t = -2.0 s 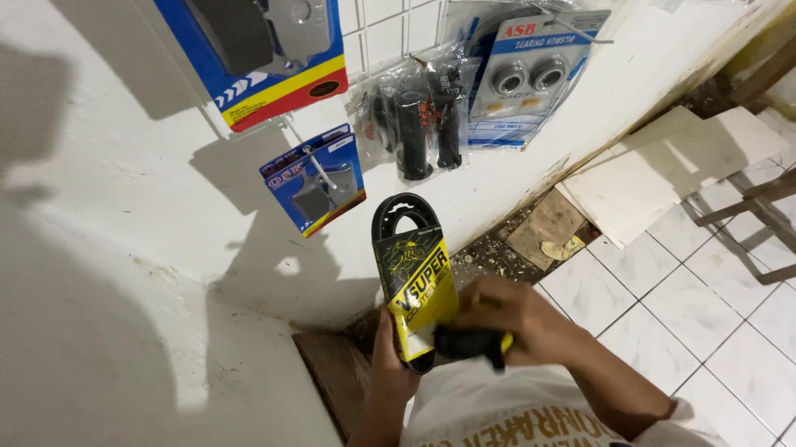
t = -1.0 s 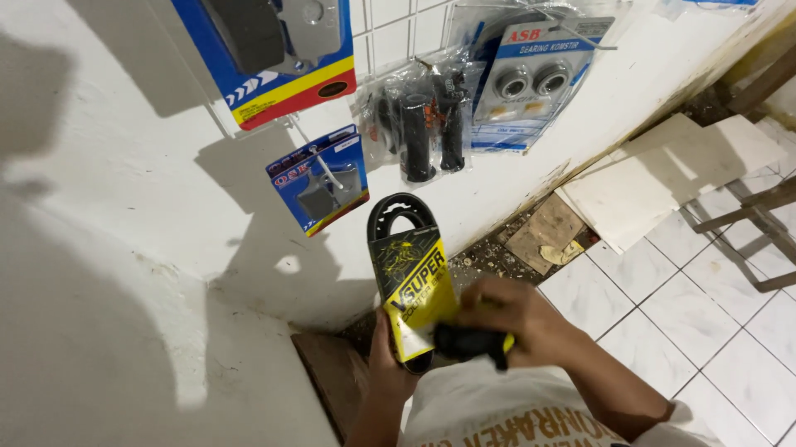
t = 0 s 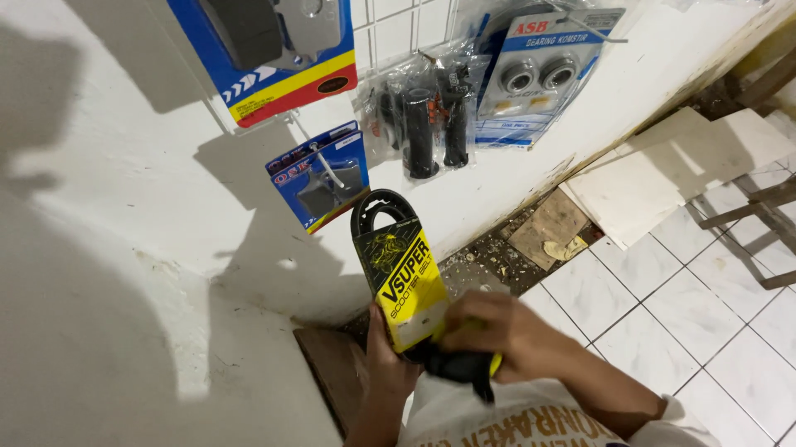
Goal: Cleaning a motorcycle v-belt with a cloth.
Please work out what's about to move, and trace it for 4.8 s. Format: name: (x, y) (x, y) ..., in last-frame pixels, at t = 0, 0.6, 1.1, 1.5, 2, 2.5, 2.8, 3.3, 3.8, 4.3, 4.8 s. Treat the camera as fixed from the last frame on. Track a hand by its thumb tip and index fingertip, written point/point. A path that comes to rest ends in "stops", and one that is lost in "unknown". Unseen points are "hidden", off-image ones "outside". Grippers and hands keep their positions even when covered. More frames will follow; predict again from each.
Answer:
scooter v-belt in yellow and black sleeve: (400, 273) (414, 274) (419, 275) (429, 279) (422, 274) (431, 274) (427, 273) (425, 271) (412, 270) (430, 276) (433, 283)
black and yellow cloth: (461, 366) (465, 367) (477, 350) (456, 367) (459, 359) (452, 365) (472, 357) (486, 353) (496, 326) (488, 305) (474, 293)
left hand: (384, 312)/(403, 291) (386, 312)/(409, 295) (393, 308)/(421, 293) (402, 310)/(423, 290) (414, 321)/(410, 290) (416, 315)/(424, 290) (431, 324)/(416, 289) (439, 328)/(421, 291) (420, 328)/(399, 295) (402, 316)/(421, 292) (418, 323)/(428, 298)
right hand: (463, 369)/(441, 344) (470, 370)/(446, 346) (477, 358)/(453, 336) (458, 367)/(442, 340) (461, 366)/(445, 338) (453, 367)/(436, 343) (470, 361)/(454, 335) (480, 359)/(463, 333) (483, 336)/(473, 310) (471, 324)/(465, 298) (462, 318)/(461, 274)

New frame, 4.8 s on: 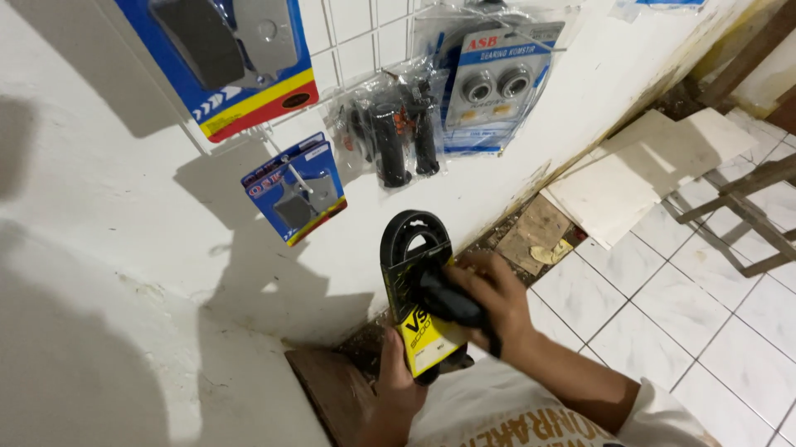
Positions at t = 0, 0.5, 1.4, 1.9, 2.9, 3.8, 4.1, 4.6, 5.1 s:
scooter v-belt in yellow and black sleeve: (419, 297) (433, 307) (439, 315) (437, 314) (421, 303) (427, 300) (440, 317) (437, 314) (438, 322)
black and yellow cloth: (455, 302) (457, 285) (457, 285) (464, 273) (456, 343) (434, 377) (461, 291) (446, 332) (448, 299)
left hand: (407, 337)/(416, 312) (397, 333)/(424, 315) (412, 344)/(422, 320) (408, 344)/(420, 321) (381, 334)/(409, 317) (391, 330)/(419, 317) (400, 335)/(424, 320) (402, 337)/(423, 320) (405, 341)/(421, 325)
right hand: (446, 327)/(441, 284) (443, 299)/(443, 268) (431, 295)/(440, 276) (452, 269)/(462, 241) (446, 323)/(451, 299) (431, 348)/(424, 324) (437, 305)/(440, 280) (436, 330)/(430, 312) (430, 304)/(433, 276)

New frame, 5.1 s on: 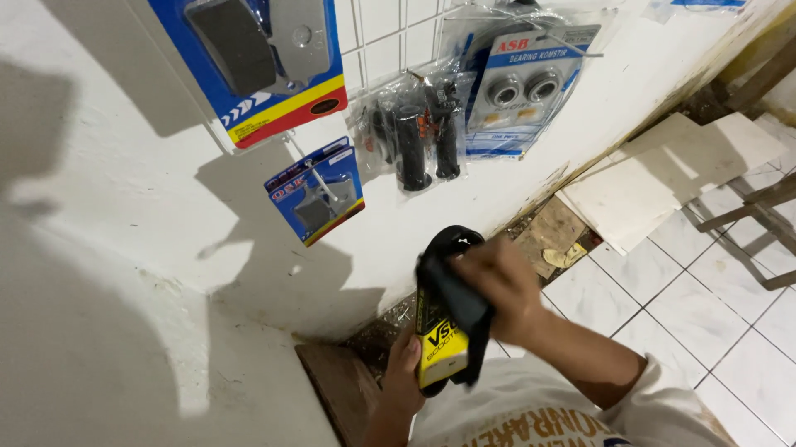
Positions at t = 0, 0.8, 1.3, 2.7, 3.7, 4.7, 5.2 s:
scooter v-belt in yellow and black sleeve: (445, 319) (440, 315) (438, 304) (418, 299) (454, 315) (396, 313) (439, 334)
black and yellow cloth: (458, 298) (496, 261) (433, 336) (442, 391) (478, 266) (448, 421) (507, 325)
left hand: (412, 337)/(428, 321) (399, 345)/(421, 324) (420, 349)/(420, 326) (384, 330)/(416, 316) (413, 337)/(434, 317) (392, 328)/(378, 291) (435, 360)/(406, 300)
right hand: (439, 302)/(444, 274) (473, 265)/(484, 233) (432, 318)/(428, 287) (441, 366)/(431, 346) (460, 280)/(466, 255) (442, 400)/(431, 391) (476, 330)/(482, 293)

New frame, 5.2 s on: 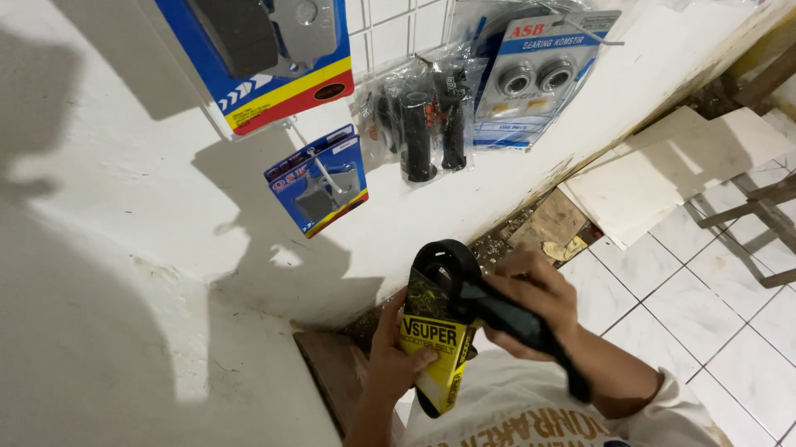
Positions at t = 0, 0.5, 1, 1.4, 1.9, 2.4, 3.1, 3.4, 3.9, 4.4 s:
scooter v-belt in yellow and black sleeve: (439, 324) (471, 354) (493, 369) (470, 341) (422, 310) (469, 357) (479, 362) (449, 334) (438, 326) (466, 364)
black and yellow cloth: (511, 318) (497, 253) (516, 276) (532, 263) (469, 338) (506, 253) (535, 271) (526, 272) (504, 333) (492, 259)
left hand: (434, 350)/(406, 289) (458, 385)/(442, 309) (475, 396)/(466, 324) (463, 375)/(447, 309) (432, 332)/(401, 289) (453, 375)/(431, 309) (465, 386)/(454, 320) (449, 361)/(430, 302) (424, 342)/(400, 294) (447, 391)/(435, 319)
right hand: (479, 322)/(486, 285) (479, 277)/(470, 256) (519, 314)/(484, 295) (518, 298)/(499, 269) (465, 331)/(469, 292) (500, 269)/(499, 239) (524, 312)/(503, 287) (499, 293)/(491, 265) (469, 330)/(476, 305) (483, 278)/(474, 257)

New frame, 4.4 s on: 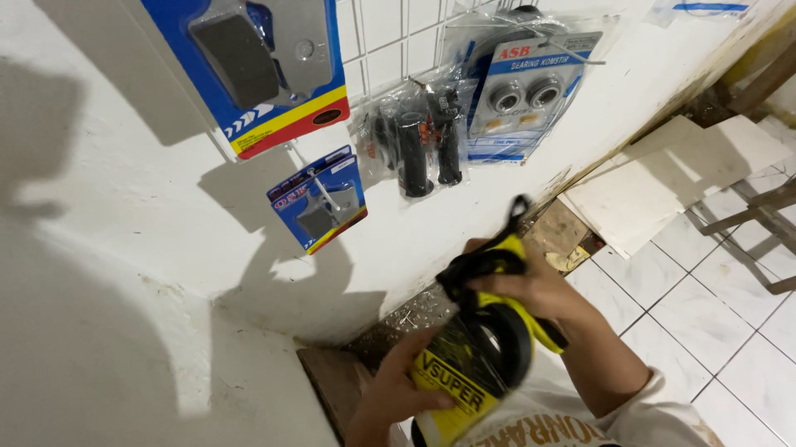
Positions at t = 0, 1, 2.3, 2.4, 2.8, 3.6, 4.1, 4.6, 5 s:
scooter v-belt in yellow and black sleeve: (466, 372) (435, 339) (432, 321) (424, 322) (437, 323) (433, 309) (433, 315) stops
black and yellow cloth: (488, 267) (493, 295) (472, 274) (459, 300) (483, 295) (424, 347) (434, 327) (457, 284) (438, 319)
left hand: (448, 399)/(435, 328) (436, 362)/(422, 319) (399, 336)/(398, 320) (400, 336)/(396, 319) (404, 336)/(401, 318) (416, 336)/(412, 321) stops
right hand: (479, 286)/(469, 265) (474, 312)/(467, 274) (453, 296)/(457, 270) (454, 295)/(460, 265) (452, 313)/(461, 295) (422, 337)/(423, 303) (426, 322)/(423, 301) (431, 308)/(434, 279) (428, 317)/(427, 297)

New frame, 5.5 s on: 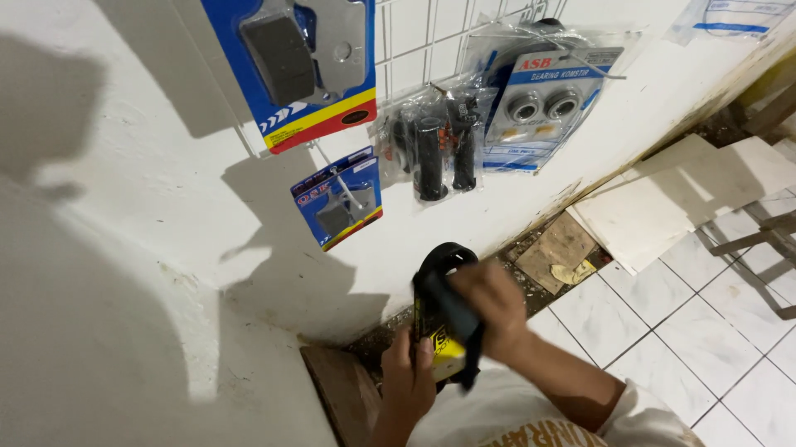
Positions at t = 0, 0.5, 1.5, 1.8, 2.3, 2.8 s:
scooter v-belt in yellow and black sleeve: (442, 322) (404, 308) (444, 322) (418, 299) (405, 301) (374, 253)
black and yellow cloth: (453, 310) (460, 350) (476, 299) (435, 372) (468, 322) (446, 275)
left hand: (425, 341)/(422, 321) (391, 335)/(391, 315) (402, 329)/(404, 313) (394, 324)/(402, 311) (386, 324)/(375, 301) (358, 281)/(348, 262)
right hand: (440, 317)/(441, 295) (455, 329)/(461, 303) (452, 313)/(453, 292) (433, 349)/(431, 323) (442, 306)/(455, 288) (416, 270)/(426, 239)

